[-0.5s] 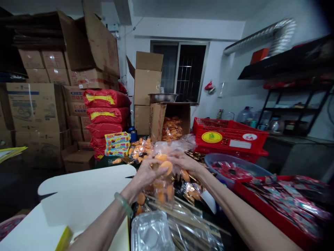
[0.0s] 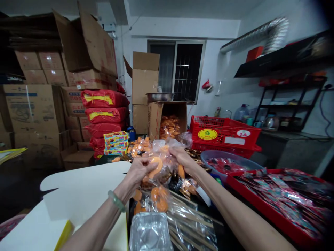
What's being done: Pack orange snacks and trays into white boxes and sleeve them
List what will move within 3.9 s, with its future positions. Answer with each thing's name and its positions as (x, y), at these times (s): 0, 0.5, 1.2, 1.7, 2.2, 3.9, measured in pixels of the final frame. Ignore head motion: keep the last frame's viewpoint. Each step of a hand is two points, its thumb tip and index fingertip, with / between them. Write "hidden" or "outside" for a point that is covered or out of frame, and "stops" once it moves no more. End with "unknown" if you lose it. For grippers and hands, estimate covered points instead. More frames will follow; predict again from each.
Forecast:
foil tray: (150, 233) (150, 233) (150, 233) (150, 233) (150, 233) (163, 243)
orange snack in clear wrapper: (155, 167) (145, 157) (145, 140) (29, 169) outside (89, 235)
bunch of wrapped orange snacks: (162, 185) (167, 201) (157, 204) stops
left hand: (160, 165)/(156, 171) (146, 157)/(148, 158) (150, 139)/(146, 141) (12, 174)/(24, 176) outside unknown
right hand: (167, 148)/(165, 145) (151, 162)/(147, 171) (143, 176)/(151, 153) (132, 195)/(135, 196) (107, 235)/(111, 219) outside

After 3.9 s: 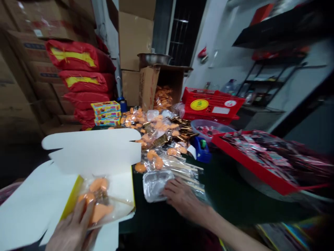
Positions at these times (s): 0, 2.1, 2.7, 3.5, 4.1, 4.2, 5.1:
foil tray: (158, 186) (90, 189) (109, 193) (105, 198) (110, 198) (112, 194) (116, 193)
orange snack in clear wrapper: (97, 188) (97, 188) (97, 188) (93, 194) (90, 198) (87, 199) (72, 206)
orange snack in clear wrapper: (100, 212) (100, 212) (98, 219) (94, 228) (83, 230) stops
right hand: (168, 197)/(162, 193) (152, 126)/(152, 127) (130, 180)/(124, 171) (106, 209)/(106, 197) (109, 218)/(100, 186) (122, 204)/(112, 179) (122, 212)/(118, 182)

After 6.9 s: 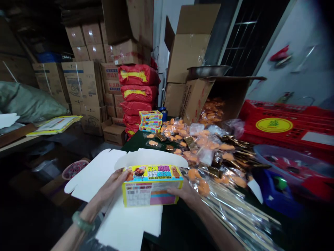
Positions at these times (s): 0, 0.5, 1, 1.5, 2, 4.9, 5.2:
white carton with colorful printed outside: (152, 185) (149, 185) (149, 184) (148, 184) (150, 187) hidden (162, 167)
left hand: (127, 174)/(132, 175) (135, 183)/(131, 176) (134, 182)/(130, 176) (132, 183)/(129, 173) (122, 160)/(125, 164) unknown
right hand: (168, 192)/(164, 176) (177, 176)/(172, 163) unknown

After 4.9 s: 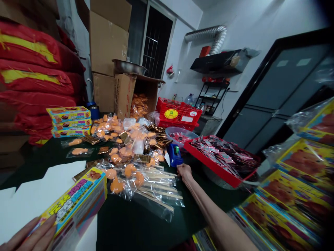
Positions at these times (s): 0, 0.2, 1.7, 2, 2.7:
white carton with colorful printed outside: hidden (47, 219) (67, 91) (76, 104) (63, 109)

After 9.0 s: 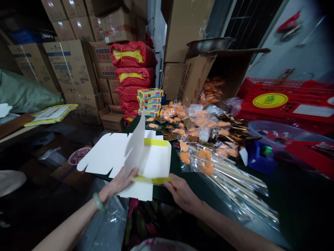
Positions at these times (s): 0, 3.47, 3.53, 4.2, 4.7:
white carton blank with yellow edges: (149, 159) (138, 151) stops
clear packet of wooden skewers: hidden (231, 136) (225, 140) (222, 161) (217, 156)
right hand: (165, 183)/(161, 188) (245, 147)/(242, 150) (242, 150)/(237, 152) (221, 171)/(221, 175) (243, 162)/(239, 161)

